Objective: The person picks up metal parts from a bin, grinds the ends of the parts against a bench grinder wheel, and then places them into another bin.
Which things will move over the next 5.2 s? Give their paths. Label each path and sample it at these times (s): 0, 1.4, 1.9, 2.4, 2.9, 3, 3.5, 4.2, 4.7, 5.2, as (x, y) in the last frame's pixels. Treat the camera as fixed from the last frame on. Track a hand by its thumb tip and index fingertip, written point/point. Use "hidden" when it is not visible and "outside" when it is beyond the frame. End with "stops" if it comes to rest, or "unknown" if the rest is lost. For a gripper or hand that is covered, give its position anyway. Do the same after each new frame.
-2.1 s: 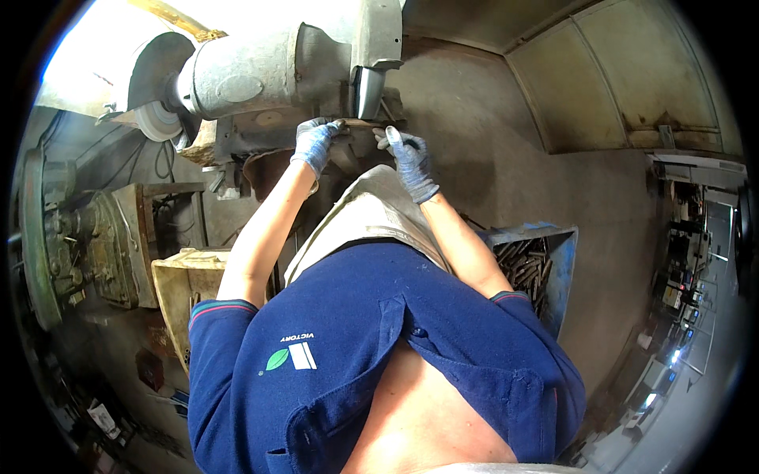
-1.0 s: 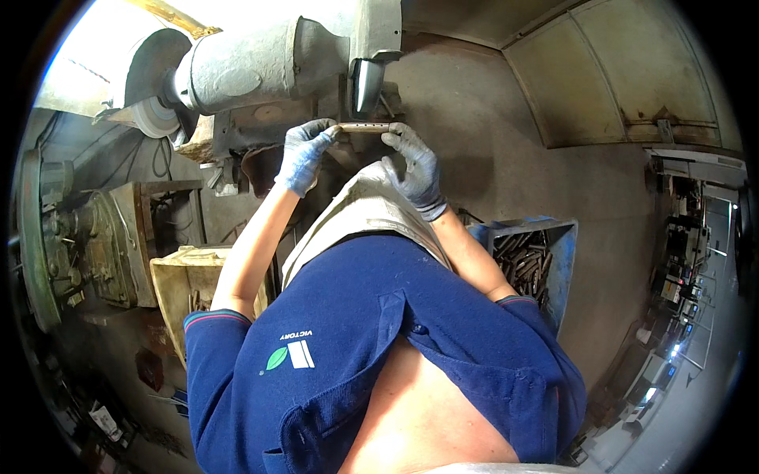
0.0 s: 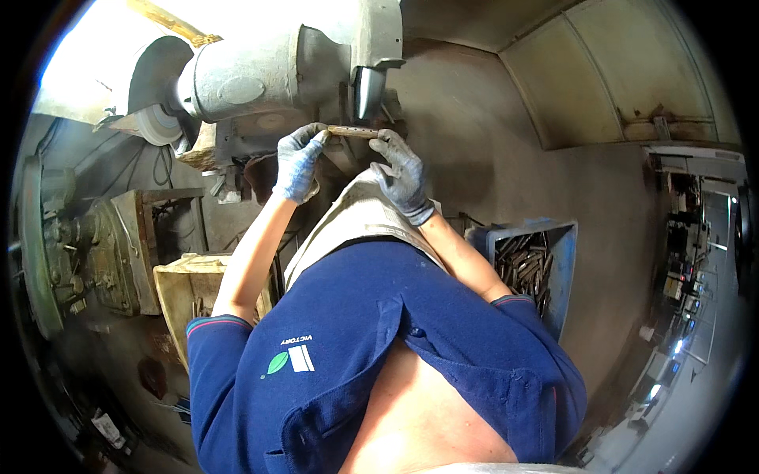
perforated metal tube: hidden hidden hidden hidden (191, 287) (199, 253) (331, 177) (364, 146) (376, 125) (353, 124)
left hand: (325, 133)/(330, 131) (336, 226)/(336, 221) (218, 279)/(220, 275) (219, 307)/(219, 307) (197, 284)/(200, 283) (206, 260)/(206, 256) (326, 190)/(322, 173) (337, 152)/(336, 145) (357, 127)/(359, 123) (337, 126)/(338, 123)
right hand: (369, 163)/(374, 143) (477, 223)/(480, 217) (387, 206)/(386, 204) (393, 198)/(394, 198) (401, 204)/(401, 200) (381, 204)/(377, 197) (347, 197)/(349, 178) (383, 161)/(381, 154) (394, 139)/(395, 133) (376, 133)/(374, 132)

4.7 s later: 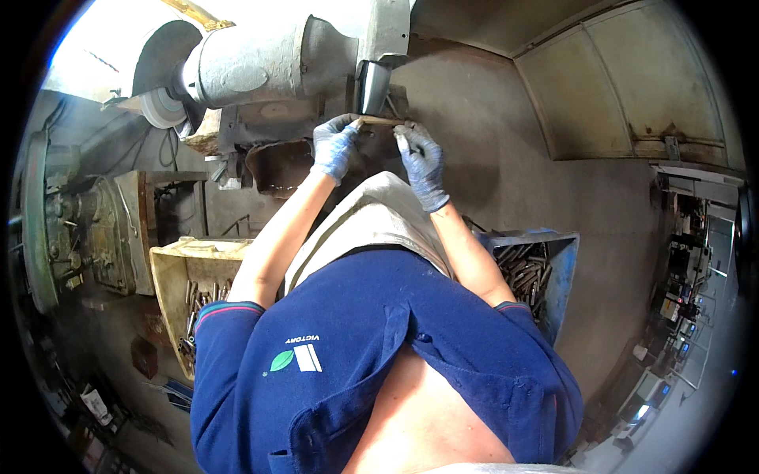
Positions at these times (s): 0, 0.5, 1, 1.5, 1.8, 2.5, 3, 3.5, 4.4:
perforated metal tube: (382, 121) (358, 119) (380, 119) (352, 117) (346, 120) (361, 141) (370, 130) (386, 120) (369, 119)
left hand: (362, 122)/(364, 118) (342, 120)/(344, 117) (360, 118)/(362, 119) (333, 116)/(336, 115) (325, 122)/(329, 120) (329, 137)/(334, 135) (344, 132)/(347, 132) (363, 119)/(366, 119) (350, 115)/(352, 116)
right hand: (399, 137)/(400, 131) (380, 129)/(380, 128) (397, 127)/(391, 134) (370, 126)/(366, 133) (369, 135)/(367, 128) (380, 184)/(386, 158) (387, 161)/(392, 142) (399, 136)/(399, 131) (386, 130)/(385, 136)

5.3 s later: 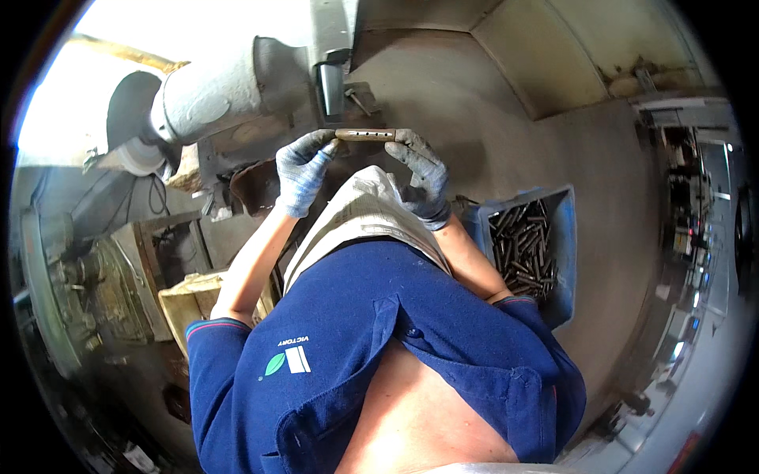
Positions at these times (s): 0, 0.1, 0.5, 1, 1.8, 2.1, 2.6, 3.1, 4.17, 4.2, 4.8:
perforated metal tube: (364, 135) (388, 138) (522, 234) hidden hidden hidden hidden hidden hidden hidden hidden
perforated metal tube: hidden hidden hidden hidden hidden hidden (198, 321) (259, 210) (337, 129) (340, 127) (353, 115)
left hand: (336, 145)/(337, 134) (354, 145)/(356, 135) (360, 180)/(362, 177) (340, 189)/(339, 185) (219, 356)/(214, 354) (222, 339)/(221, 338) (191, 322)/(196, 317) (239, 212)/(261, 200) (314, 141)/(316, 136) (316, 138)/(318, 134) (327, 123)/(329, 120)
right hand: (384, 175)/(390, 150) (405, 180)/(414, 155) (513, 250)/(521, 247) (531, 252)/(530, 251) (389, 175)/(389, 175) (380, 176)/(379, 176) (392, 187)/(388, 183) (293, 216)/(278, 200) (360, 147)/(358, 135) (361, 146)/(359, 133) (363, 128)/(364, 122)

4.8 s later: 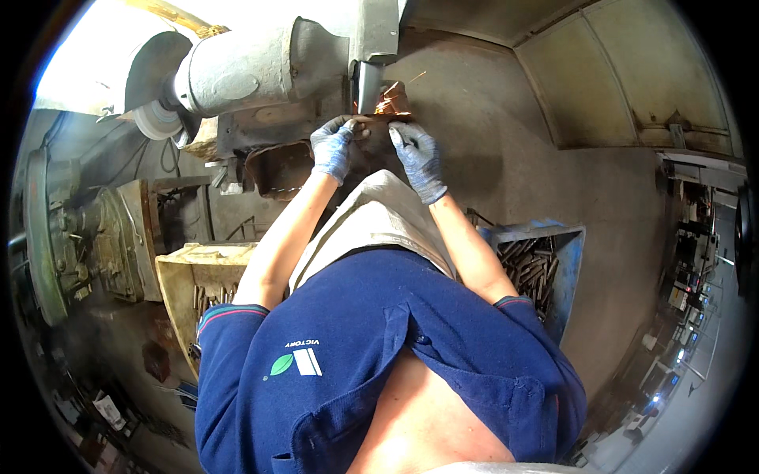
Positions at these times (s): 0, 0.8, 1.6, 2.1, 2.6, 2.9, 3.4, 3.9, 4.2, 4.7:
perforated metal tube: (382, 117) (380, 117) (344, 132) (355, 145) (365, 135) (364, 127) (366, 118) (383, 116) (353, 116) (373, 142)
left hand: (354, 121)/(356, 117) (355, 116)/(358, 115) (319, 140)/(323, 135) (321, 148)/(325, 142) (336, 140)/(338, 135) (339, 131)/(342, 128) (347, 121)/(349, 118) (355, 118)/(358, 117) (336, 118)/(338, 116) (341, 150)/(343, 139)
right hand: (390, 134)/(392, 128) (392, 126)/(394, 140) (362, 163)/(366, 141) (375, 192)/(380, 164) (383, 174)/(388, 150) (385, 154)/(388, 136) (384, 136)/(385, 129) (392, 131)/(393, 130) (373, 128)/(374, 125) (391, 180)/(397, 156)

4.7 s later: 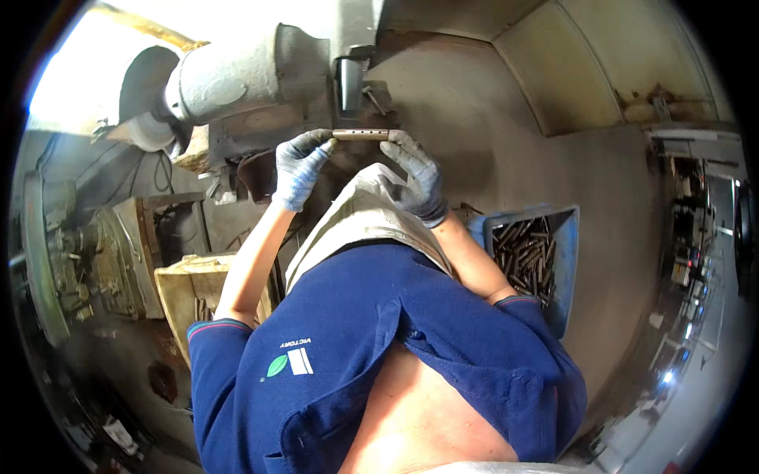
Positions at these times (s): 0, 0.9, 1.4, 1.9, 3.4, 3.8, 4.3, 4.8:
perforated metal tube: hidden hidden hidden hidden (199, 271) (252, 182) (313, 154) (347, 142)
left hand: (331, 145)/(331, 135) (355, 200)/(357, 199) (289, 211)/(290, 210) (203, 319)/(198, 314) (187, 274)/(190, 271) (234, 187)/(239, 177) (293, 162)/(299, 154) (322, 142)/(329, 138)
right hand: (381, 169)/(385, 143) (522, 285)/(530, 287) (415, 206)/(415, 193) (373, 181)/(370, 176) (301, 224)/(288, 215) (271, 210)/(265, 213) (342, 170)/(340, 157) (365, 157)/(363, 148)

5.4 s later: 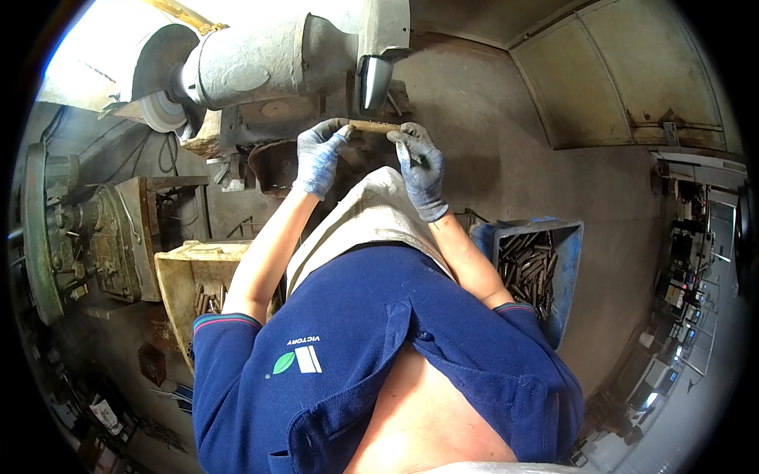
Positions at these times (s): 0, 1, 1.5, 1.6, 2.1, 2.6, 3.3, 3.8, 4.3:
perforated metal tube: (375, 127) (352, 114) (382, 113) (372, 113) (346, 116) (357, 139) (378, 115) (353, 113) (359, 124)
left hand: (348, 129)/(352, 124) (336, 116)/(338, 112) (360, 112)/(362, 113) (354, 112)/(357, 113) (328, 121)/(330, 117) (326, 145)/(329, 136) (356, 117)/(360, 116) (335, 111)/(338, 111) (337, 115)/(338, 117)
right hand: (393, 144)/(392, 135) (375, 123)/(373, 125) (398, 120)/(397, 134) (393, 118)/(391, 132) (367, 134)/(367, 127) (376, 181)/(384, 150) (398, 134)/(397, 125) (374, 127)/(373, 121) (377, 159)/(380, 135)

